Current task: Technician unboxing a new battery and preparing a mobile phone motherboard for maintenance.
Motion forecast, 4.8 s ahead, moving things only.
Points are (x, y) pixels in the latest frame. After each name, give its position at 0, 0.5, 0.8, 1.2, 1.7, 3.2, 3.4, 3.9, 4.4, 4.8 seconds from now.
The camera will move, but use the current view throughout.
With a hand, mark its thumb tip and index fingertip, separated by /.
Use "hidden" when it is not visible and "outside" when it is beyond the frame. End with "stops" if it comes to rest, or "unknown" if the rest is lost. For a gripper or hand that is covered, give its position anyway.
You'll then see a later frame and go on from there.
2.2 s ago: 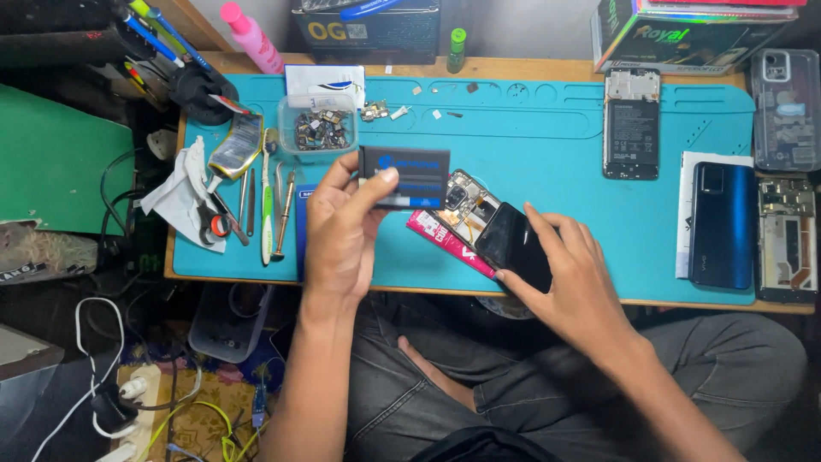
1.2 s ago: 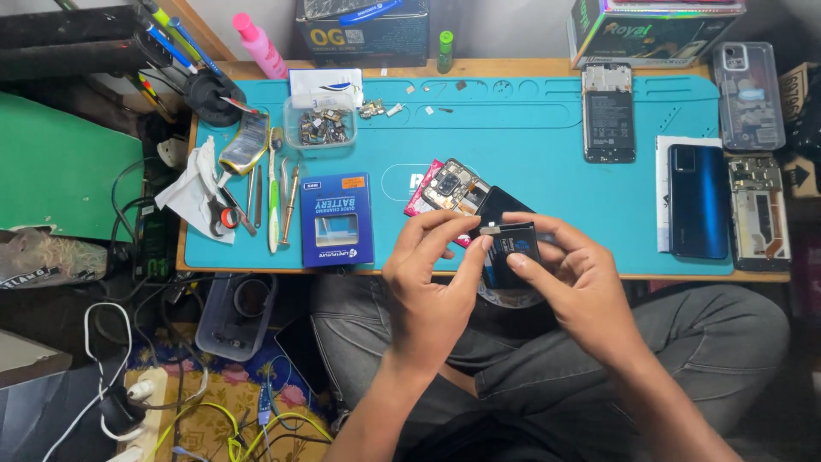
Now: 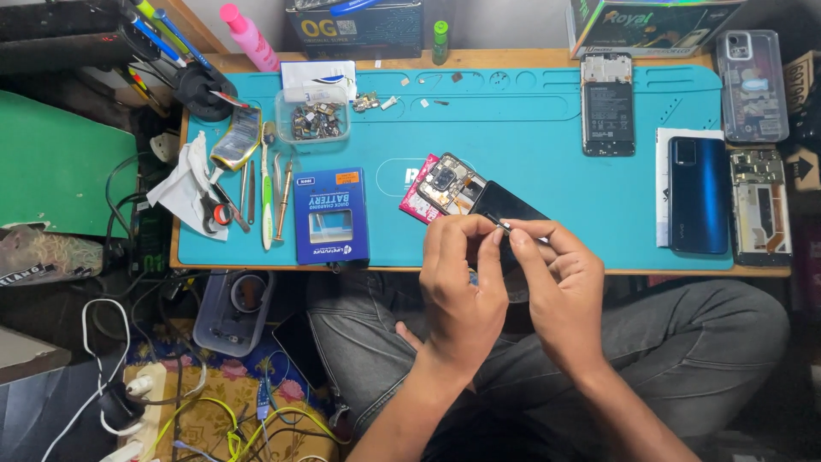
black phone battery with blue label: (505, 246) (505, 242) (504, 241) (504, 242) (505, 242) (522, 274) (520, 274) (527, 274) (527, 277) (521, 273)
left hand: (496, 226)/(498, 231) (498, 226)/(502, 232) (502, 228)/(508, 233) (504, 232)/(510, 236) (508, 236)/(514, 238) (505, 253)/(505, 231) (504, 260)/(510, 235) (508, 272)/(507, 256) (504, 271)/(503, 260) (496, 263)/(496, 258)
right hand: (518, 235)/(504, 221) (512, 233)/(501, 222) (516, 229)/(501, 220) (518, 229)/(504, 222) (522, 227)/(506, 221) (532, 255)/(520, 228) (533, 257)/(521, 229) (516, 262)/(518, 246) (505, 270)/(513, 253) (496, 266)/(497, 248)

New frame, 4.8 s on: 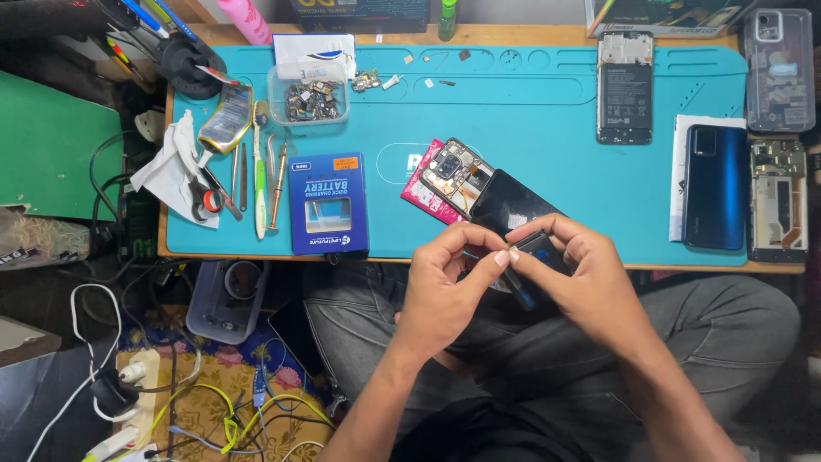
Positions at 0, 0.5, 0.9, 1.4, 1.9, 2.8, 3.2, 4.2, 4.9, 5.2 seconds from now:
black phone battery with blue label: (535, 269) (518, 257) (512, 235) (523, 220) (518, 214) (520, 211) (525, 207) (518, 211) (489, 239) (490, 260)
left hand: (509, 258)/(509, 253) (490, 237)/(490, 234) (479, 229)/(475, 210) (445, 211)/(465, 180) (445, 198)/(458, 179) (439, 194)/(447, 180) (428, 192)/(435, 188) (442, 204)/(455, 188) (460, 244)/(457, 213) (453, 257)/(454, 237)
right hand: (508, 261)/(509, 240) (503, 250)/(498, 220) (497, 273)/(501, 191) (511, 247)/(522, 175) (506, 240)/(516, 167) (509, 234)/(524, 171) (513, 230)/(528, 168) (507, 234)/(520, 174) (475, 265)/(489, 199) (487, 274)/(478, 246)

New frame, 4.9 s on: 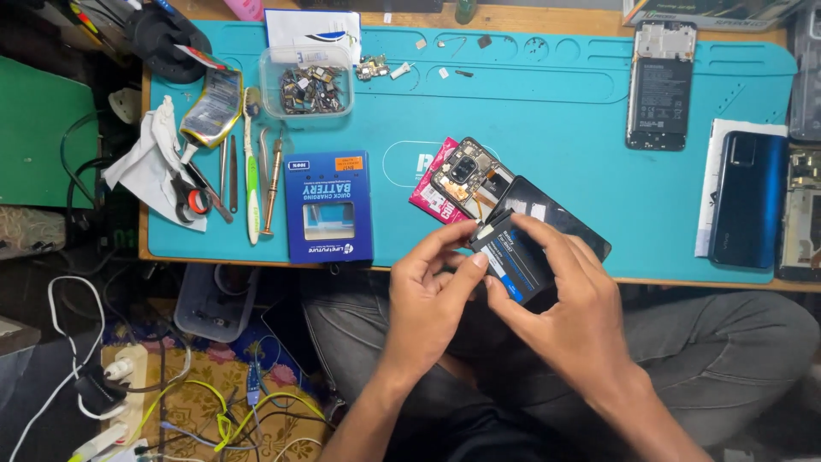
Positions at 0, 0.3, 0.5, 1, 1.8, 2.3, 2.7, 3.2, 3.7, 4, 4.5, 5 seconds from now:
black phone battery with blue label: (516, 262) (517, 288) (511, 285) (472, 273) (481, 286) (488, 289) (490, 285) (479, 274) (468, 255) (475, 250) (468, 252) (477, 250)
left hand: (483, 265)/(480, 227) (476, 283)/(478, 261) (477, 282)/(474, 257) (455, 232)/(464, 221) (454, 206)/(477, 199) (458, 218)/(471, 208) (452, 220)/(467, 207) (441, 219)/(457, 211) (445, 210)/(460, 206) (449, 203)/(461, 200) (445, 229)/(452, 218) (456, 226)/(464, 210)
right hand: (498, 289)/(519, 219) (512, 302)/(503, 268) (515, 283)/(496, 285) (474, 282)/(463, 268) (494, 306)/(478, 289) (501, 309)/(485, 293) (503, 305)/(486, 286) (492, 296)/(473, 278) (474, 274)/(458, 258) (481, 272)/(470, 252) (473, 276)/(456, 256) (536, 272)/(555, 230)

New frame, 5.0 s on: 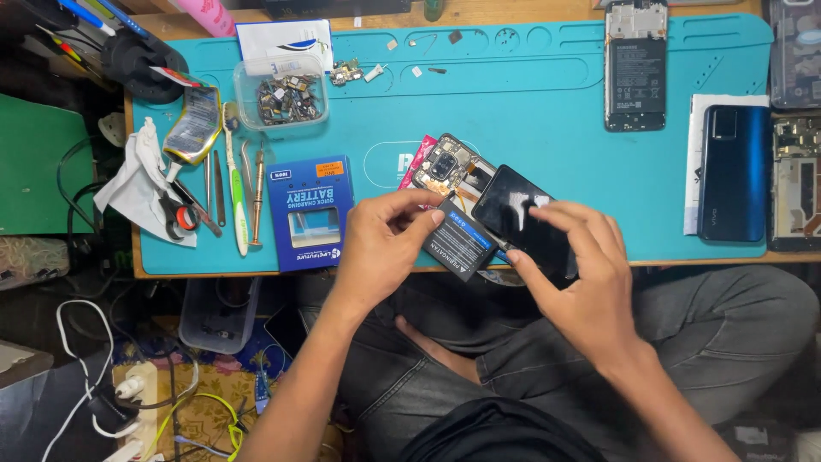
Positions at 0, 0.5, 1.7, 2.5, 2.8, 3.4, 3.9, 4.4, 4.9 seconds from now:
black phone battery with blue label: (459, 241) (467, 236) (480, 227) (478, 226) (479, 225) (479, 225) (477, 226) (475, 220) (470, 228)
black phone display panel: (529, 221) (521, 216) (526, 215) (526, 215) (527, 216) (528, 216) (525, 222) (530, 220) (551, 227)
left hand: (436, 219)/(443, 203) (444, 213)/(447, 204) (450, 213)/(448, 205) (449, 208)/(447, 201) (450, 211)/(448, 203) (451, 211)/(449, 203) (448, 211)/(446, 203) stops
right hand: (518, 258)/(533, 214) (475, 271)/(498, 186) (468, 173)/(474, 163) (462, 180)/(476, 160) (459, 175)/(476, 157) (461, 176)/(477, 157) (460, 176)/(476, 166) (473, 166)/(472, 149) (457, 241)/(455, 186)

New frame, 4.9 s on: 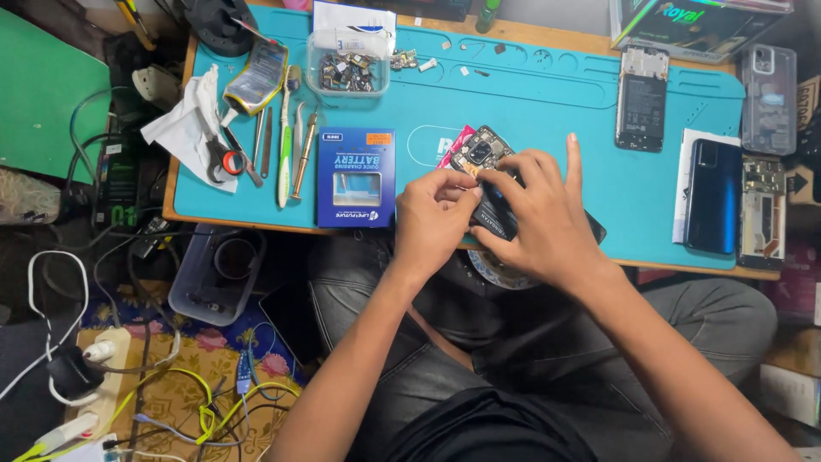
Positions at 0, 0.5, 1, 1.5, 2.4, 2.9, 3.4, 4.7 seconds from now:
black phone battery with blue label: (494, 216) (500, 195) (511, 186) (516, 184) (523, 184) (526, 184) (527, 185) (520, 190)
opened phone chassis with exposed motherboard: (481, 154) (485, 151) (492, 146) (491, 143) (501, 142) stops
left hand: (473, 194)/(475, 186) (450, 188)/(465, 177) (466, 170)/(479, 154) (468, 178)/(502, 154) (489, 161)/(531, 135) (493, 161)/(528, 143) (497, 162)/(535, 143) (488, 181)/(513, 162)
right hand: (480, 228)/(485, 176) (498, 218)/(491, 172) (510, 213)/(498, 168) (496, 208)/(504, 142) (509, 210)/(517, 130) (498, 207)/(521, 126) (514, 208)/(518, 127) (515, 213)/(513, 118)

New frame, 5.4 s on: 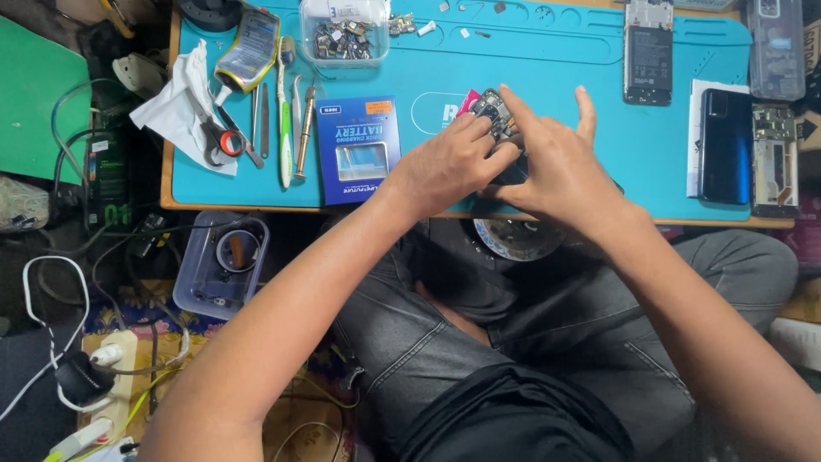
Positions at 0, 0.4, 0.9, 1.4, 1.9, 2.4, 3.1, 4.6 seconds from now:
black phone battery with blue label: (512, 171) (496, 180) (484, 184) (475, 187) (477, 179) (508, 173) stops
left hand: (486, 163)/(497, 154) (469, 188)/(496, 149) (478, 188)/(496, 146) (503, 170)/(492, 148) (474, 168)/(501, 141) (473, 176)/(498, 141) (479, 146)/(492, 115) (470, 150)/(488, 117)
right hand: (490, 198)/(504, 90) (482, 195)/(502, 99) (481, 195)/(500, 98) (478, 195)/(501, 97) (479, 191)/(499, 103) (513, 186)/(538, 125) (677, 92)/(646, 85) (681, 48)/(629, 64)

